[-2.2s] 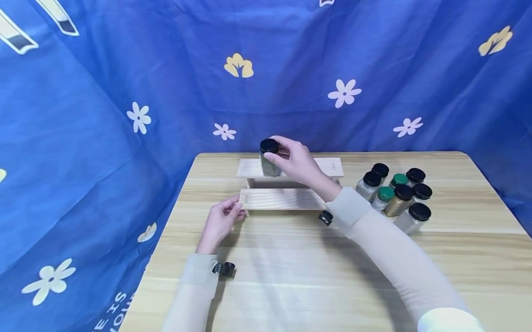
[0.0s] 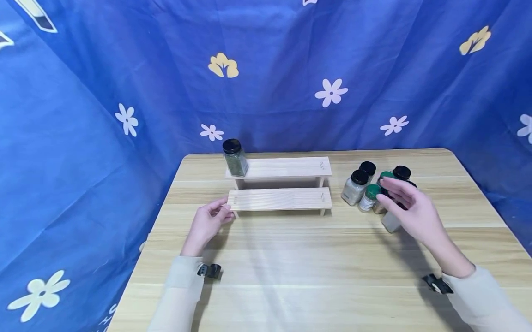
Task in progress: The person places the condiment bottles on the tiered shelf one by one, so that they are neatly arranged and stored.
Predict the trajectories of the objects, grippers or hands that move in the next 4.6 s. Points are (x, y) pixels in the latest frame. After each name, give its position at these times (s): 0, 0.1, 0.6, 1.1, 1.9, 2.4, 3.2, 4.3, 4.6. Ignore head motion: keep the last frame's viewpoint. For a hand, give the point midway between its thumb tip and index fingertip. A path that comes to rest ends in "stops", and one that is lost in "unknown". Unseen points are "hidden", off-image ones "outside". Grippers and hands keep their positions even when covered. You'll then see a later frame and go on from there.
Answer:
black-lidded jar of greyish-white powder: (392, 221) (392, 221) (399, 215) (396, 219) (326, 181) (276, 157) (258, 158) stops
right hand: (367, 188) (377, 193) (388, 206) (386, 212) (313, 172) (260, 148) (240, 145) (361, 162) (392, 175)

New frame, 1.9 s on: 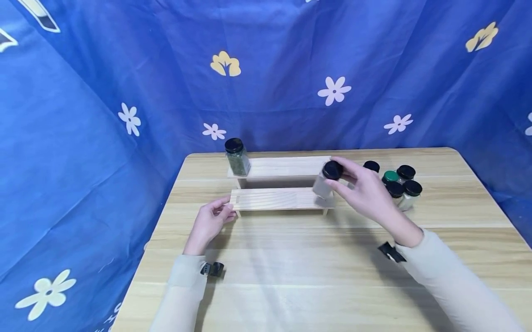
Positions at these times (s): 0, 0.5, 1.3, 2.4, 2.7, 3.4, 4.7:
black-lidded jar of greyish-white powder: (327, 180) (277, 156) (260, 157) stops
black-lidded jar of cream powder: (408, 195) (408, 195) (408, 195) (408, 195) (408, 195) (410, 195) (357, 153)
right hand: (315, 170) (262, 147) (242, 144) (363, 161) (396, 174) (399, 188) (346, 144)

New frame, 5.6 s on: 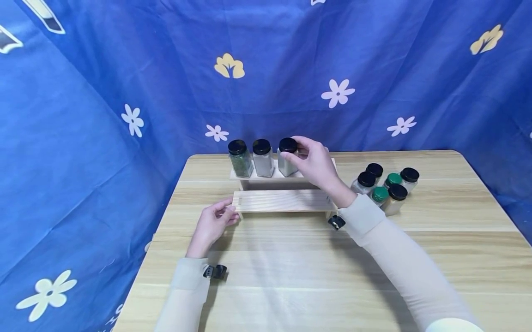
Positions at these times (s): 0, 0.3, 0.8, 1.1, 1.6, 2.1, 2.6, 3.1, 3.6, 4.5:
black-lidded jar of brown spice: (394, 199) (394, 199) (394, 199) (394, 199) (394, 199) (398, 199) (400, 200) (411, 180) (360, 162) (311, 156)
right hand: (270, 148) (271, 146) (305, 151) (339, 161) (384, 184) (383, 194) (388, 192) (403, 173) (349, 153) (295, 147)

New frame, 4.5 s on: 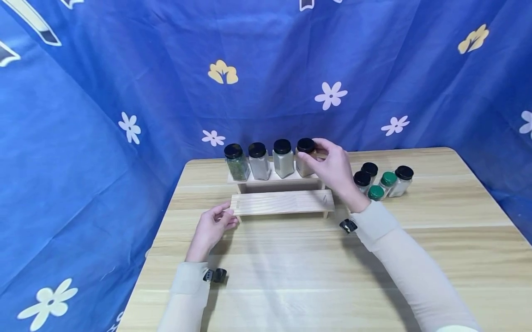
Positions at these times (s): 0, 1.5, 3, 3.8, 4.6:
small green-capped shaker: (375, 195) (373, 200) (326, 157) stops
black-lidded jar of white granules: (361, 183) (361, 183) (361, 183) (361, 183) (355, 192)
right hand: (289, 148) (361, 194) (312, 149) (337, 165) (342, 181)

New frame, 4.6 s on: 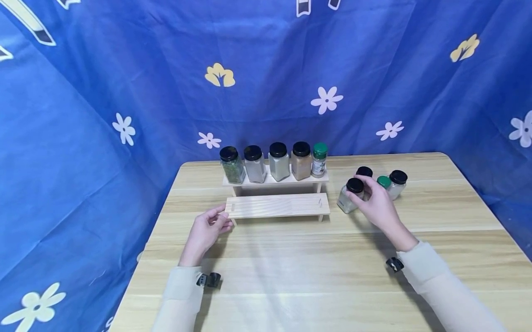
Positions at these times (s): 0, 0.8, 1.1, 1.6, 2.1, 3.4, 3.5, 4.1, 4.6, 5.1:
black-lidded jar of white granules: (350, 196) (344, 192) (318, 193) (266, 195) (246, 198) stops
smaller black-lidded jar of white powder: (396, 184) (396, 184) (396, 184) (396, 184) (396, 184) (396, 184) (396, 185) (395, 185) (396, 185) (407, 176)
right hand: (338, 185) (331, 183) (303, 183) (249, 185) (225, 188) (338, 175) (356, 172) (386, 177) (385, 179) (396, 167)

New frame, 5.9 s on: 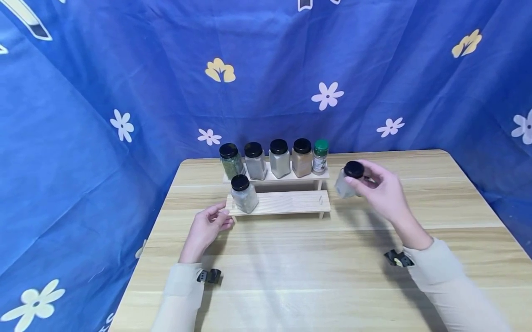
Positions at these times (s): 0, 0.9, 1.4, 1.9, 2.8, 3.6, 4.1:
smaller black-lidded jar of white powder: (349, 180) (275, 191) stops
small green-capped shaker: (381, 187) (381, 187) (381, 187) (381, 187) (381, 187) (381, 188) (362, 192)
right hand: (337, 172) (257, 184) (256, 184) (287, 177) (373, 177) (370, 185) (349, 191)

